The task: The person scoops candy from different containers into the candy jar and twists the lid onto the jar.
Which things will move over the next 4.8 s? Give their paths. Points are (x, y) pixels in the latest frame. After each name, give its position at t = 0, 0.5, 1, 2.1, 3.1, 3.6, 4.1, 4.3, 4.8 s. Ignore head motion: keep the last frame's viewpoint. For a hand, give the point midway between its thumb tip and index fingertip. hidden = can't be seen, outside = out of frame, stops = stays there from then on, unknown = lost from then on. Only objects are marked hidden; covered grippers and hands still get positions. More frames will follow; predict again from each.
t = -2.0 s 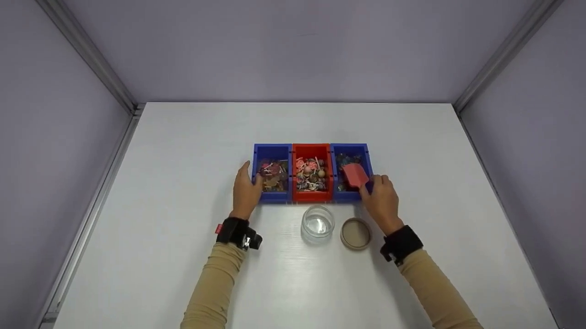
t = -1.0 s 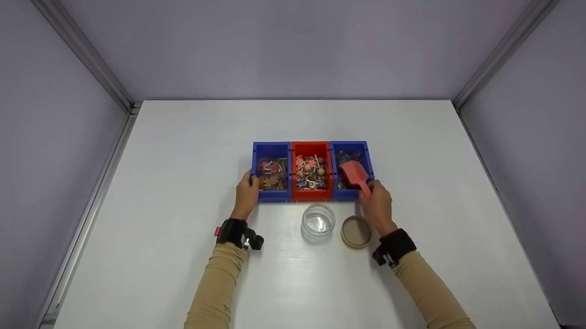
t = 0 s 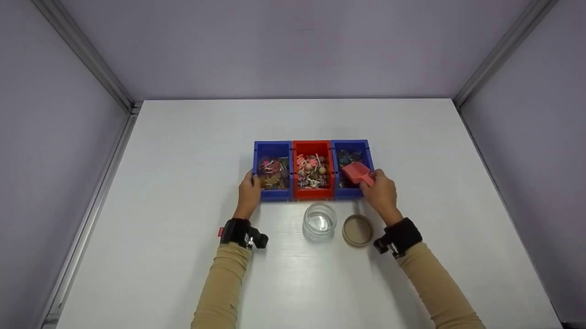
right hand: (367, 179) (372, 174) (372, 177) (370, 166) (362, 174) (365, 175) (364, 179) (358, 181) (360, 185)

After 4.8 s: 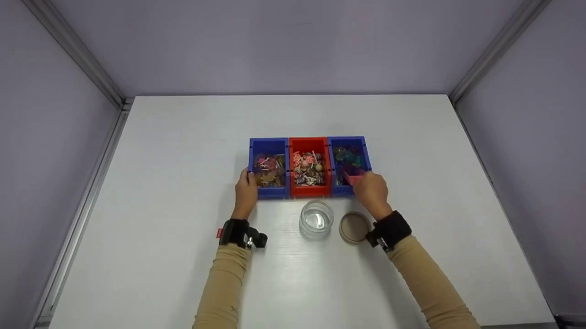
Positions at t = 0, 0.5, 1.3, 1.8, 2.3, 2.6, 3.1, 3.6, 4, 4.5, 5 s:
right hand: (357, 182) (358, 187) (357, 189) (358, 186) (359, 187) (359, 187) (361, 186) (363, 186) (366, 186) (369, 185) (373, 188)

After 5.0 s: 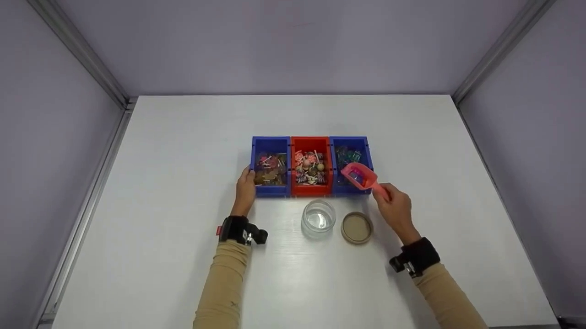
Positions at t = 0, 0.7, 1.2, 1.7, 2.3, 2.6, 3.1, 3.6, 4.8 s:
pink plastic scoop: (361, 178) (357, 185) (353, 194) (346, 203) (341, 211) stops
scoopful of red, blue and magenta candies: (356, 176) (352, 185) (348, 194) (341, 204) (335, 212) (334, 213) (336, 213) (338, 214) (319, 218)
right hand: (375, 188) (370, 195) (369, 202) (362, 209) (358, 214) (358, 214) (359, 213) stops

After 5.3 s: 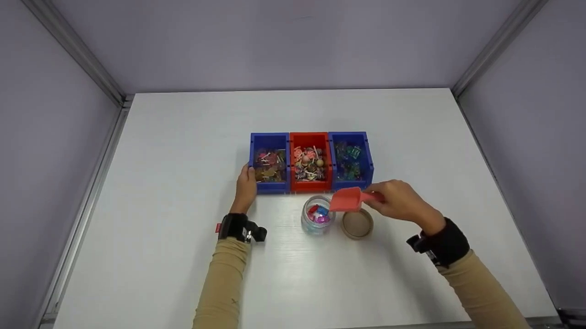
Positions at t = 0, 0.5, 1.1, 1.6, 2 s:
pink plastic scoop: (349, 199) (353, 187) (358, 175) (358, 170) (354, 171)
right hand: (364, 198) (368, 187) (372, 173) (374, 166) (366, 163)

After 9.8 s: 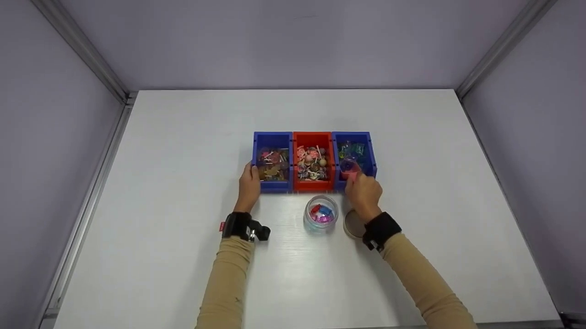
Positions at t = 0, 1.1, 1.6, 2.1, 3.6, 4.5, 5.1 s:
pink plastic scoop: (351, 171) (354, 170) (356, 169) (359, 169) (357, 181) (349, 207) (347, 209)
scoopful of blue and purple candies: (348, 165) (351, 164) (350, 162) (353, 163) (352, 180) (343, 208) (343, 209)
right hand: (354, 180) (360, 182) (363, 180) (367, 181) (371, 191) (365, 212) (365, 213)

